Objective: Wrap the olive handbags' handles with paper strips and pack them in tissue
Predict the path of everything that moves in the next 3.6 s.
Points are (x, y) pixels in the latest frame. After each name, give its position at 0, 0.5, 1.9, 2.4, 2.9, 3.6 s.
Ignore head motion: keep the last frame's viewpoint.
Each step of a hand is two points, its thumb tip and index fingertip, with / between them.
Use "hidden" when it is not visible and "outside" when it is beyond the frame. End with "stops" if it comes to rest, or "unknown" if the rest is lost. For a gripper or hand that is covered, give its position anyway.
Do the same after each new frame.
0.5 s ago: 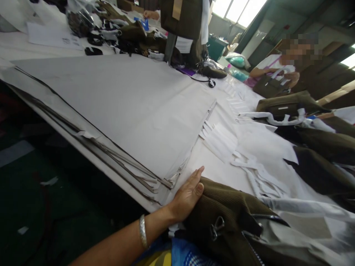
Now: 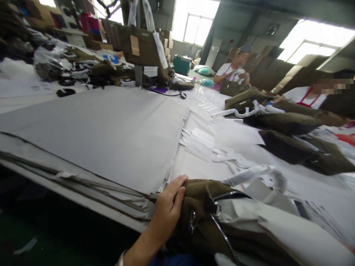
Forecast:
olive handbag with wrapped handles: (227, 229) (243, 234) outside outside (249, 240) (239, 227)
crumpled grey tissue sheet: hidden outside outside (284, 246) (261, 239) (237, 217)
left hand: (184, 190)/(188, 178) outside unknown

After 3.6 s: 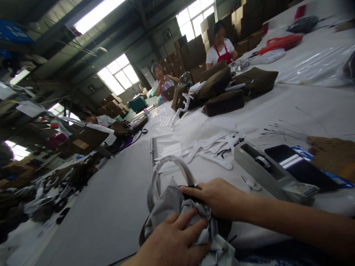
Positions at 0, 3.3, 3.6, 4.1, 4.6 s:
olive handbag with wrapped handles: (186, 222) (196, 203) (192, 205) (205, 194) (198, 204)
crumpled grey tissue sheet: (177, 218) hidden hidden hidden (196, 204)
right hand: (204, 202)/(182, 189) (195, 209)/(188, 203) (200, 205)/(191, 196) (194, 194)/(190, 193) (204, 180)/(201, 175)

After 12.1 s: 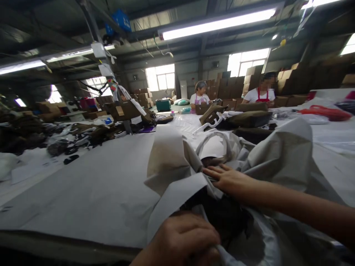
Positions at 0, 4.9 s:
olive handbag with wrapped handles: (225, 218) (220, 202)
large grey tissue sheet: (222, 174) (230, 175)
left hand: (213, 258)/(230, 252) (178, 199)/(189, 193)
right hand: (223, 190)/(208, 189) (210, 171)/(216, 175)

